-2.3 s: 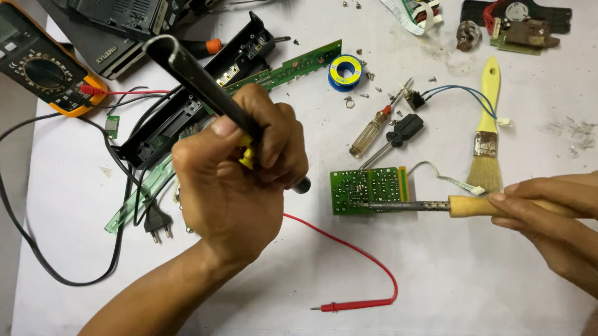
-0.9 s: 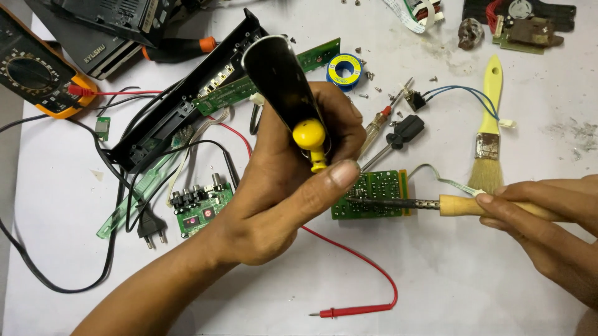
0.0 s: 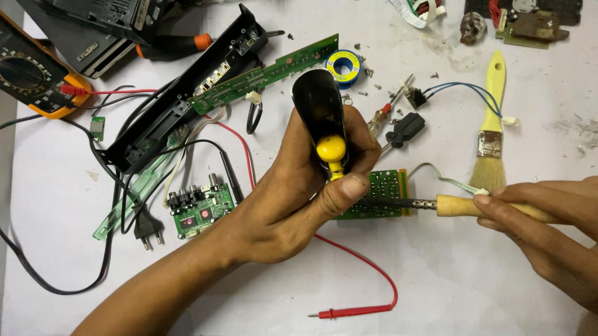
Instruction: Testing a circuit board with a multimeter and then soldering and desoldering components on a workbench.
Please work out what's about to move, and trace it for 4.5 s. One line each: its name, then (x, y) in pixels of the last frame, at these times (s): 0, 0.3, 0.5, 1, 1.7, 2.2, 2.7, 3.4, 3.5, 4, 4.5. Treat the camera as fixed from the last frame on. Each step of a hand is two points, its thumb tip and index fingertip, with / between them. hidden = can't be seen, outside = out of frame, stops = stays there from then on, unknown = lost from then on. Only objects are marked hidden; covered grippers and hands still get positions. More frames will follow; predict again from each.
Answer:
black and yellow desoldering pump: (328, 140) (331, 143) (332, 144) (333, 149) (152, 98) (76, 88) (105, 95) (111, 91) (111, 92) (111, 89) (155, 61)
wooden-handled soldering iron: (446, 205) (445, 206) (447, 206) (447, 207) (459, 206) (458, 207) (452, 205) (455, 205) (454, 205) (471, 197) outside
left hand: (359, 181)/(361, 148) (360, 183)/(363, 151) (360, 181)/(362, 151) (358, 186)/(364, 154) (177, 101)/(192, 100) (44, 66)/(105, 73) (66, 73)/(138, 79) (26, 83)/(146, 93) (23, 84)/(147, 95) outside/(142, 100) (181, 44)/outside
right hand: (487, 212)/(480, 201) (486, 216)/(479, 200) (490, 216)/(480, 201) (489, 217)/(480, 201) (506, 219)/(501, 202) (506, 217)/(500, 198) (497, 213)/(490, 197) (502, 214)/(496, 198) (500, 215)/(494, 199) (518, 212)/(519, 190) outside

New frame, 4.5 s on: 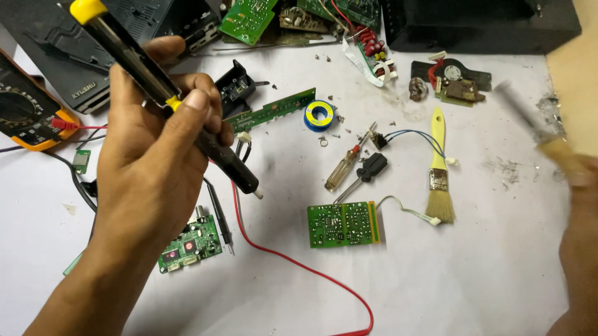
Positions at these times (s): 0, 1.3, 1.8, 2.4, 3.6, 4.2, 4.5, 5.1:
black and yellow desoldering pump: (176, 107) (221, 155) (236, 181) (257, 177) stops
wooden-handled soldering iron: (551, 147) (473, 162) (465, 177) (475, 164) (516, 126) (518, 129) (505, 146) (483, 175)
left hand: (201, 96)/(179, 51) (197, 146)/(193, 148) (229, 188)/(222, 181) (245, 185)/(242, 175) (292, 223)/(286, 208) (288, 219)/(284, 206) (290, 221)/(285, 204) (309, 246)/(296, 201)
right hand: (569, 158)/(551, 153) (501, 178)/(501, 167) (511, 182)/(488, 185) (511, 173)/(491, 177) (534, 147)/(540, 130) (538, 149)/(542, 130) (537, 163)/(525, 149) (526, 177)/(495, 178)

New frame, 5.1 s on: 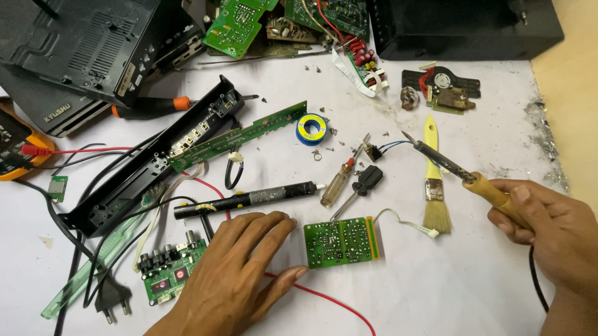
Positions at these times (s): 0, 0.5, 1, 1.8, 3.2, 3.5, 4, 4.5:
wooden-handled soldering iron: (477, 183) (475, 187) (470, 193) (462, 190) (431, 239) (423, 242) (415, 241) (411, 241)
green circuit board with orange edge: (341, 242) (341, 242) (341, 242) (343, 241) (332, 224) stops
left hand: (307, 270)/(292, 223) (305, 269)/(292, 223) (316, 276)/(306, 224) (318, 268)/(313, 223) (313, 261)/(292, 207) (312, 257)/(290, 208) stops
right hand: (519, 185)/(488, 186) (521, 186)/(488, 193) (509, 191)/(480, 193) (498, 189)/(463, 193) (454, 244)/(457, 228) (449, 250)/(446, 230) (443, 248)/(438, 233) (437, 250)/(433, 229)

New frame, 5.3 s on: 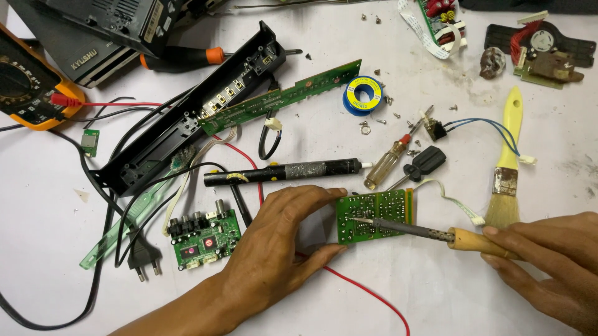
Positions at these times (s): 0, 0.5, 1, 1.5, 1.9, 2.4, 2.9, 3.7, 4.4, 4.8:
wooden-handled soldering iron: (460, 239) (459, 239) (460, 239) (460, 239) (459, 239) (460, 239) (462, 239) (462, 241) (473, 232) (479, 225)
right hand: (489, 254)/(492, 230) (486, 256)/(491, 232) (489, 254)/(493, 230) (487, 253)/(492, 232) (487, 253)/(490, 231) (488, 253)/(497, 234) (493, 254)/(494, 231) (493, 256)/(494, 231) (503, 250)/(510, 224) (511, 242)/(519, 219)

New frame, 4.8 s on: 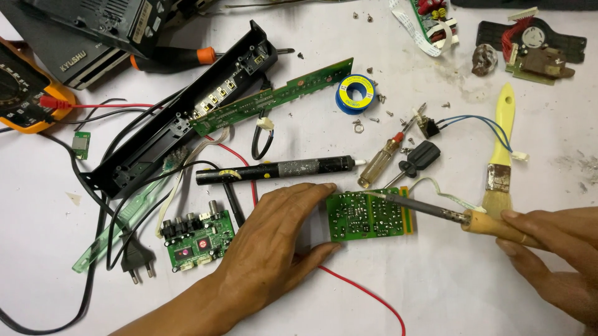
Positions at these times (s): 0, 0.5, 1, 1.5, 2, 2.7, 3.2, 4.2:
wooden-handled soldering iron: (474, 222) (479, 215) (474, 228) (478, 229) (481, 227) (486, 232) (488, 232) (504, 220)
right hand: (506, 238)/(513, 215) (511, 233)/(519, 213) (508, 241)/(511, 221) (513, 242)/(512, 222) (510, 239)/(513, 220) (515, 245)/(521, 225) (517, 245)/(524, 225) (535, 235)/(546, 215)

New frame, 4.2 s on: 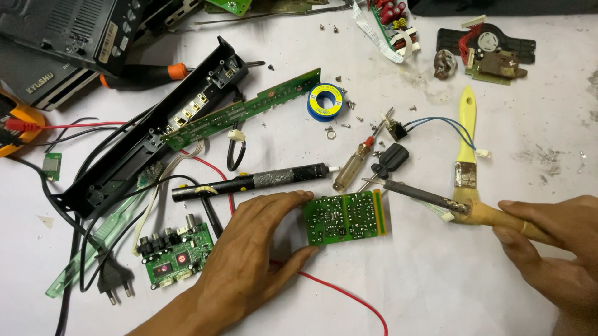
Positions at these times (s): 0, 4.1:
wooden-handled soldering iron: (474, 213) (537, 239)
right hand: (502, 225)/(510, 206) (577, 248)/(576, 246)

